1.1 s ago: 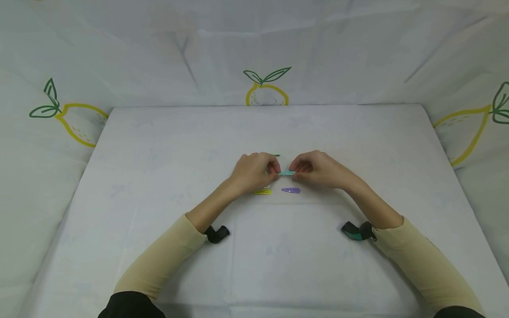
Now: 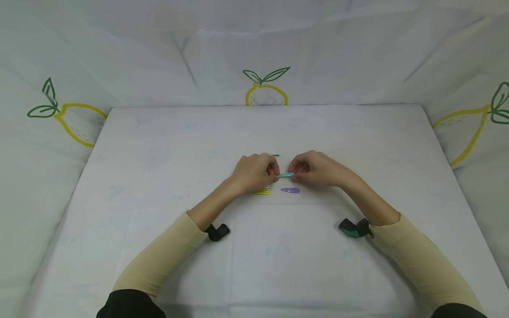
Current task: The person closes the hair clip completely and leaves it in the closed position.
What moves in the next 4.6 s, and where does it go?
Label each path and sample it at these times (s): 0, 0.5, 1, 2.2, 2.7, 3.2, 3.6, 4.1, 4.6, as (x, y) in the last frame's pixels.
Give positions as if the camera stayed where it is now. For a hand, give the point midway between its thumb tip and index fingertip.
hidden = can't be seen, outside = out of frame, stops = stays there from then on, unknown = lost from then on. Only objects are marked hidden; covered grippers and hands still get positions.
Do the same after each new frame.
left hand: (283, 178) (283, 178) (283, 177) (284, 178) (281, 171) (271, 158) (269, 155) (271, 158) (271, 159)
right hand: (298, 178) (298, 177) (298, 178) (298, 177) (295, 171) (291, 162) (287, 158) stops

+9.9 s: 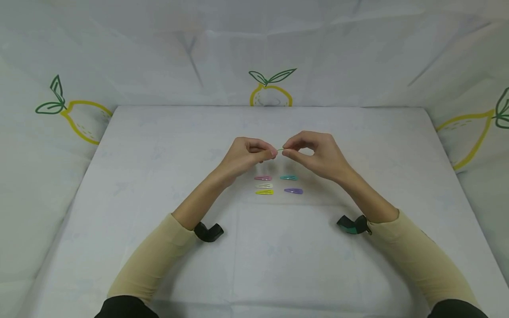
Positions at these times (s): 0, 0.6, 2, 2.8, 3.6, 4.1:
green snap hair clip: (280, 150) (283, 150) (289, 167) (289, 179) (290, 183) (291, 183)
left hand: (280, 154) (282, 155) (287, 172) (288, 181) (290, 186) (289, 186)
right hand: (291, 152) (296, 152) (303, 170) (303, 182) stops

